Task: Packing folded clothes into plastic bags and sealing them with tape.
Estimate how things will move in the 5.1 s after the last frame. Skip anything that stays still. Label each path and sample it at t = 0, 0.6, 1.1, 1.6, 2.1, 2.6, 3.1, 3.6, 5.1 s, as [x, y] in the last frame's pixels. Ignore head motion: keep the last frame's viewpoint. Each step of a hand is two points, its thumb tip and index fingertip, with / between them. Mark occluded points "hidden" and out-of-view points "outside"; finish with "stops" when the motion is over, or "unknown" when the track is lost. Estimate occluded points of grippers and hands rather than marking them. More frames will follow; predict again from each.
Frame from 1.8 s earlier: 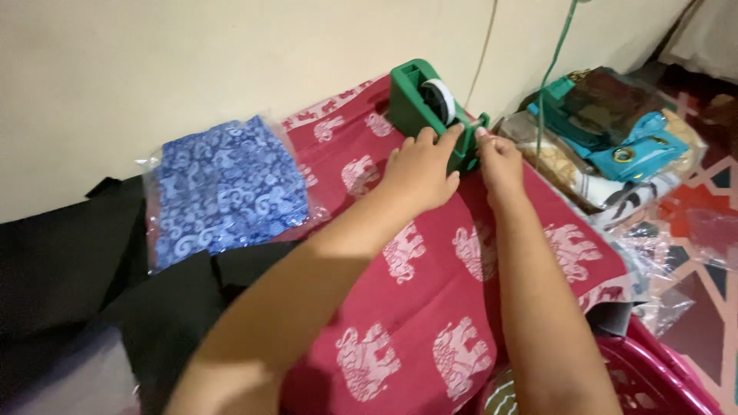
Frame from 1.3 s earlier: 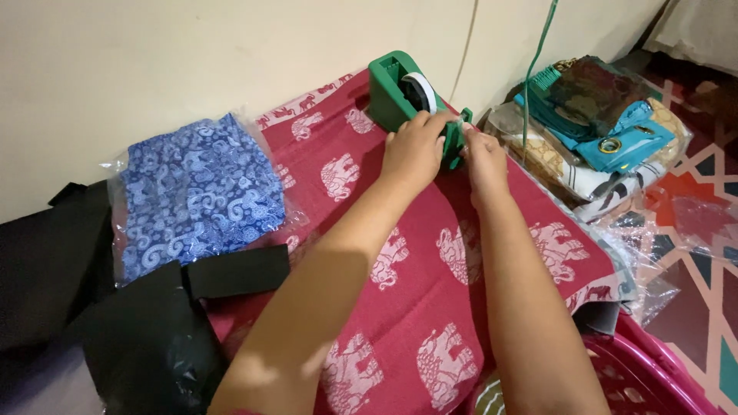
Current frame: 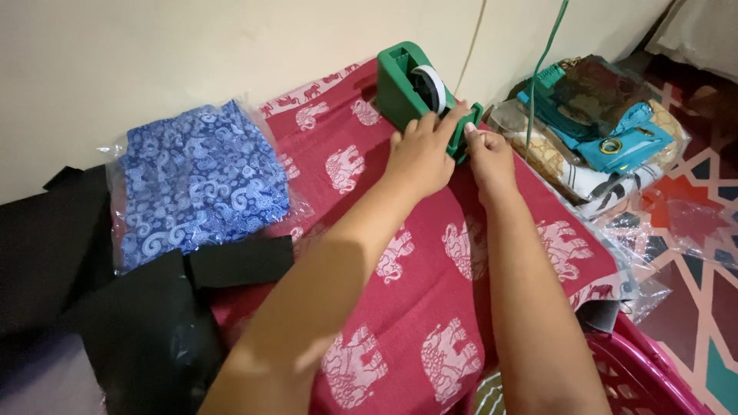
black plastic parcel: [150, 340] [150, 340] [150, 340] outside outside [160, 413] [163, 391] [171, 383] [171, 381]
strip of clear tape: [470, 126] [490, 130] hidden hidden hidden hidden outside [285, 407] [261, 402]
left hand: [445, 152]/[462, 105] outside/[253, 354] outside outside outside outside outside outside outside
right hand: [468, 127]/[468, 153] [503, 123]/[490, 132] [464, 154]/[454, 149] outside outside outside outside [295, 395]/outside [271, 414]/outside

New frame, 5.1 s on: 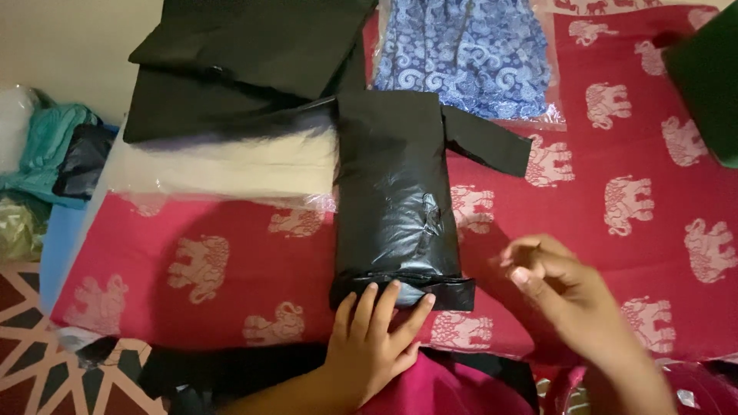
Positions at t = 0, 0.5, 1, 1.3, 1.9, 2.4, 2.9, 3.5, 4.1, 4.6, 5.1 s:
black plastic parcel: [395, 203] [391, 200] [391, 197] [391, 198] [389, 203] [400, 207] [437, 259] [420, 242] stops
strip of clear tape: [507, 265] [400, 270] [393, 263] [395, 261] [405, 267] [401, 278] [378, 229] [399, 178] stops
left hand: [416, 336]/[429, 298] [414, 338]/[425, 296] [413, 341]/[423, 296] [410, 341]/[423, 294] [411, 339]/[425, 294] [410, 360]/[402, 301] [332, 308]/[334, 266] [358, 331]/[359, 291] [347, 361]/[353, 332] [321, 333]/[255, 276] [418, 397]/[431, 332]
right hand: [516, 280]/[524, 299] [408, 292]/[422, 266] [408, 277]/[417, 253] [408, 276]/[419, 242] [419, 261]/[421, 222] [437, 254]/[420, 209] [527, 323]/[492, 280] [435, 320]/[445, 269] [459, 364]/[454, 308] [458, 363]/[448, 331] [473, 352]/[483, 321]

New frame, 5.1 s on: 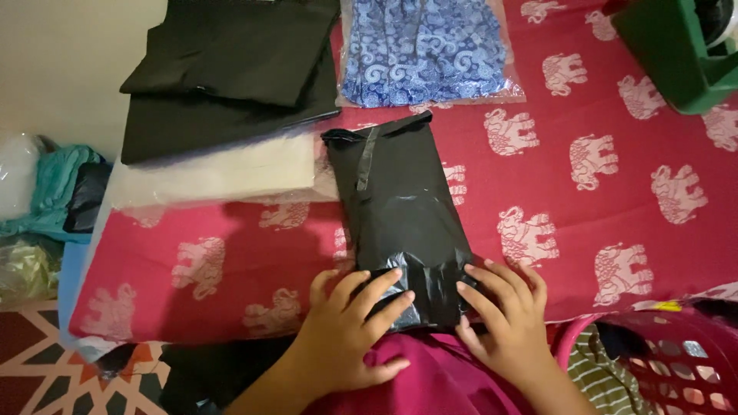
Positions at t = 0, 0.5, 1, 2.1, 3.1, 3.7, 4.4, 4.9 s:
black plastic parcel: [398, 221] [404, 227] [394, 238] [398, 242] [402, 243] [402, 243] [398, 247] [396, 245]
strip of clear tape: [367, 159] [371, 162] [369, 170] [375, 172] stops
left hand: [406, 359]/[410, 296] [369, 323]/[381, 311] [342, 335]/[359, 318] [341, 329]/[354, 321] [349, 334]/[362, 321] [347, 333]/[360, 322] [358, 341]/[367, 321] [333, 339]/[356, 318]
right hand: [459, 317]/[460, 283] [480, 318]/[481, 307] [466, 335]/[453, 315] [461, 329]/[470, 328] [437, 349]/[433, 329] [446, 347]/[436, 310] [445, 360]/[441, 319] [464, 340]/[463, 330]

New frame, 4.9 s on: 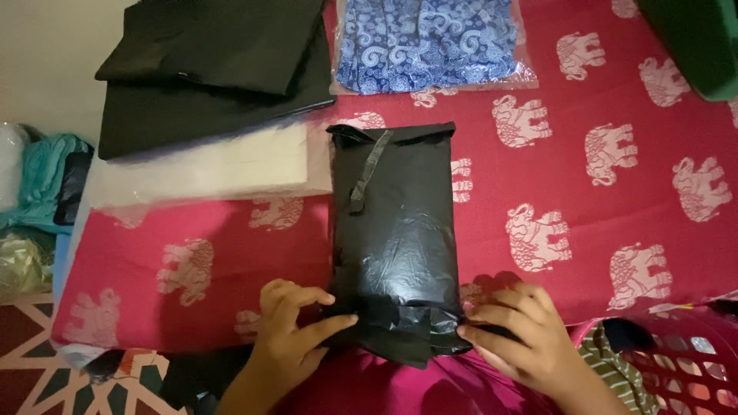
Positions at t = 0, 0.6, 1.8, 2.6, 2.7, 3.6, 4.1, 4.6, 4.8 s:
black plastic parcel: [393, 240] [394, 240] [392, 249] [395, 240] [394, 240] [393, 219] stops
left hand: [329, 339]/[351, 318] [366, 301]/[386, 279] [325, 306]/[353, 293] [337, 340]/[352, 325] [337, 338]/[352, 323] [339, 308]/[336, 298] [339, 303]/[336, 293] [339, 296]/[337, 286] [341, 293]/[331, 273]
right hand: [466, 338]/[464, 328] [453, 352]/[455, 343] [459, 347]/[453, 337] [444, 336]/[422, 309] [438, 335]/[419, 322] [455, 309]/[454, 309] [456, 301]/[475, 303] [456, 294]/[467, 287] [451, 289]/[464, 285]

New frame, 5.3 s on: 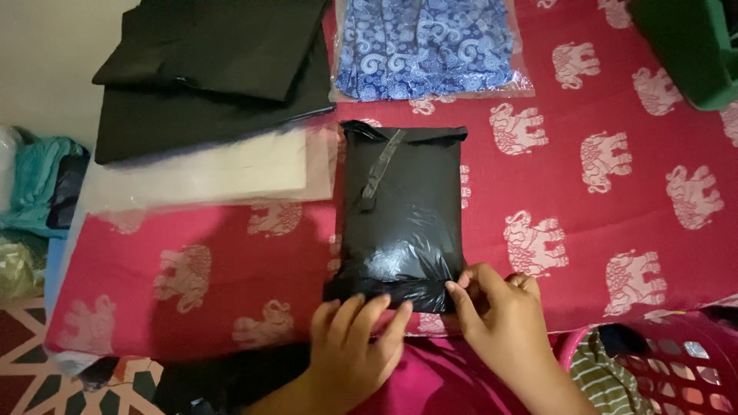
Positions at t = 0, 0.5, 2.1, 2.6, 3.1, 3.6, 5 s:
left hand: [396, 322]/[404, 302] [415, 318]/[421, 286] [415, 316]/[412, 283] [414, 315]/[413, 282] [414, 318]/[418, 277] [414, 315]/[414, 278] [401, 298]/[405, 285]
right hand: [454, 289]/[460, 286] [451, 295]/[458, 289] [377, 271]/[357, 209] [377, 270]/[357, 209] [538, 117]/[541, 51] outside outside

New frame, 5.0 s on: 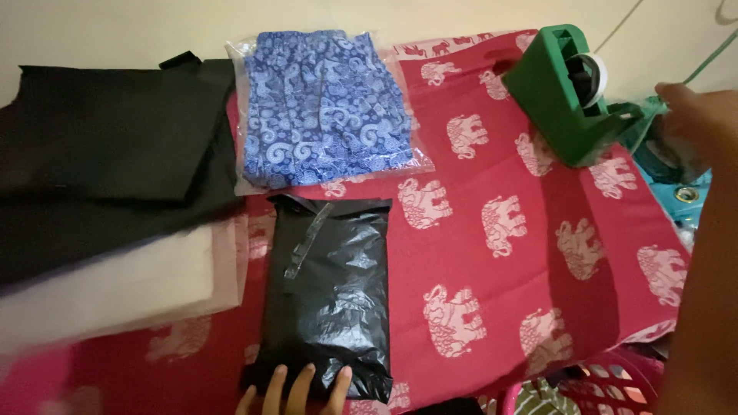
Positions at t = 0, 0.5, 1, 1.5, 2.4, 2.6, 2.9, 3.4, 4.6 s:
black plastic parcel: [326, 294] [325, 297] [324, 296] [322, 299] [310, 258] stops
strip of clear tape: [641, 106] [637, 116] [628, 119] [630, 127] [647, 132] [641, 133] [655, 125] [636, 130] [619, 139]
left hand: [342, 383]/[343, 370] [340, 381]/[342, 371] [342, 381]/[342, 370] [332, 397]/[341, 375] [591, 187]/[601, 143] [607, 166]/[625, 115] [621, 141]/[632, 124] [619, 141]/[629, 126] [597, 150]/[632, 114]
right hand: [668, 85]/[672, 113] [662, 102]/[665, 139] [645, 113]/[645, 149] [641, 132]/[623, 150] [651, 133]/[633, 155] [650, 137]/[635, 158] [656, 132]/[639, 170] [639, 134]/[635, 170] [615, 150]/[614, 176]

